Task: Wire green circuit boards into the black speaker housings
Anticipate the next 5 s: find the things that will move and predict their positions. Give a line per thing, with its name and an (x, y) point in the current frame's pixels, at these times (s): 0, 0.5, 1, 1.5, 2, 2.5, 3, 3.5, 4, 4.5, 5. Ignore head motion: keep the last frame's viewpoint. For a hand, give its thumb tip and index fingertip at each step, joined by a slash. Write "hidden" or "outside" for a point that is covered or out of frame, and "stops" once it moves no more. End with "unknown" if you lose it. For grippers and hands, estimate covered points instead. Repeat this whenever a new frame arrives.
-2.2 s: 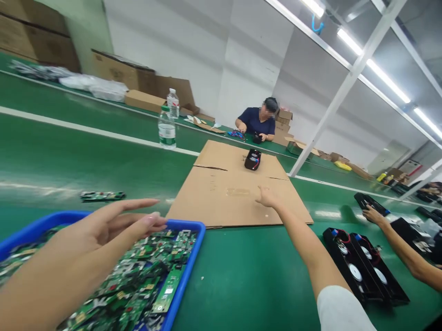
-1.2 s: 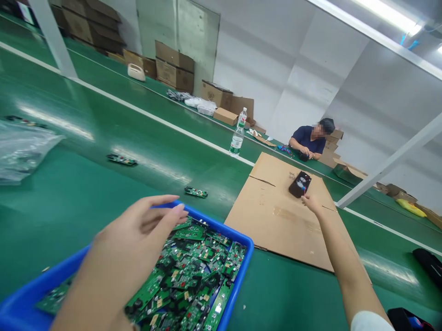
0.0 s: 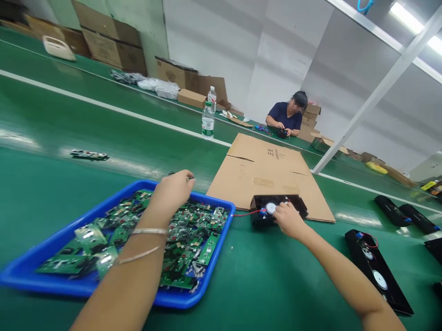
black speaker housing: (278, 209) (283, 256) (286, 255) (286, 255) (286, 255) (286, 255) (286, 255) (286, 255) (285, 256) (271, 250) (269, 249)
green circuit board: (191, 179) (216, 190) (244, 202) (252, 226) (258, 230) (262, 227) (265, 233) (267, 235) (261, 234) (241, 242) (251, 242)
right hand: (274, 219)/(274, 218) (275, 276)/(272, 272) (257, 247)/(250, 247) (272, 235)/(265, 231) (270, 237)/(265, 241) (272, 239)/(271, 248) (278, 237)/(276, 246) (280, 235)/(275, 242) (272, 276)/(277, 252) (266, 268)/(274, 273) (292, 261)/(281, 263)

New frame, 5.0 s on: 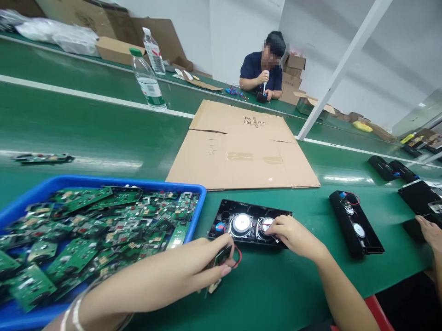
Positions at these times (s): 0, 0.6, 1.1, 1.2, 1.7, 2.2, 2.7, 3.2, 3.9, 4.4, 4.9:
green circuit board: (224, 226) (239, 223) (238, 221) (238, 222) (240, 222) (242, 220) (243, 223) (239, 219) (240, 221) stops
right hand: (277, 232)/(266, 237) (255, 222)/(253, 223) (249, 221)/(249, 228) (248, 221)/(249, 229) (247, 223)/(247, 231) (246, 224)/(245, 230) (244, 223)/(247, 228) (263, 228)/(260, 221) (251, 222)/(250, 231) (249, 227)/(250, 234) (245, 225)/(249, 230)

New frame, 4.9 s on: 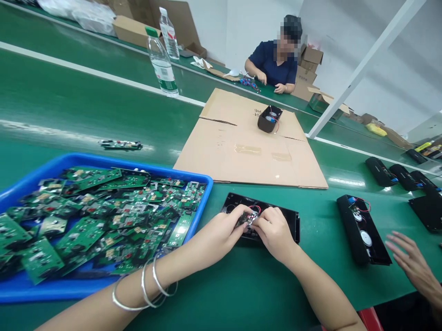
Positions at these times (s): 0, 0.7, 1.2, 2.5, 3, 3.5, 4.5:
black speaker housing: (260, 220) (258, 222) (302, 223) (373, 232) stops
black speaker housing: (269, 119) (269, 119) (269, 119) (281, 123) (275, 138) (269, 198) (259, 217)
green circuit board: (121, 144) (121, 144) (121, 144) (121, 144) (121, 144) (121, 144) (174, 148)
left hand: (247, 221)/(256, 217) (252, 220)/(250, 214) (258, 222)/(249, 207) (286, 135)/(274, 134) (271, 148)/(265, 150) (239, 220)/(236, 225) (181, 152)/(178, 152)
right hand: (252, 222)/(254, 227) (267, 255)/(267, 206) (315, 248)/(320, 220) (357, 246)/(365, 237) (358, 238)/(354, 239) (335, 230)/(333, 230) (235, 224)/(228, 228)

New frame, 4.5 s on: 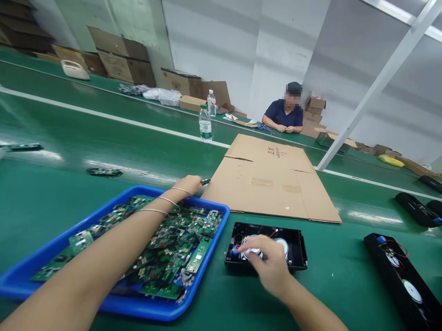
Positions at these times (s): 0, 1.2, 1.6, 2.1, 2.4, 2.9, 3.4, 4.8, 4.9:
green circuit board: (204, 182) (242, 238) (242, 247) (242, 249) (243, 249) (239, 256) (249, 253) (249, 248) (249, 248)
left hand: (207, 184)/(205, 185) (244, 244)/(248, 221) (246, 248)/(247, 238) (243, 259)/(246, 247) (245, 259)/(247, 251) (243, 268)/(245, 252) (253, 260)/(255, 250) (249, 249)/(252, 239) (249, 250)/(253, 240)
right hand: (246, 249)/(239, 254) (252, 238)/(248, 241) (253, 243)/(246, 246) (250, 247)/(244, 248) (250, 247)/(244, 250) (271, 271)/(273, 261) (276, 289)/(279, 275) (259, 249)/(256, 254) (259, 249)/(256, 254)

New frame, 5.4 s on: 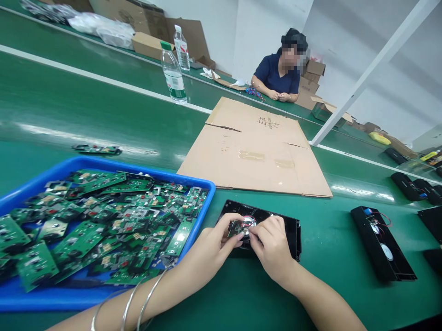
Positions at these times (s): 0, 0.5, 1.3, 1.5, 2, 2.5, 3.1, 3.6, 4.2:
left hand: (242, 232)/(246, 222) (242, 236)/(252, 232) (242, 232)/(244, 222) (242, 231)/(241, 222) (241, 230)/(241, 221) (244, 234)/(243, 225) (245, 239)/(246, 234) stops
right hand: (251, 230)/(248, 235) (251, 230)/(247, 229) (271, 226)/(265, 216) (270, 221)/(266, 225) (246, 243)/(250, 242) (254, 235)/(248, 240) (259, 234)/(256, 250) (252, 235)/(250, 234) (252, 232)/(254, 241)

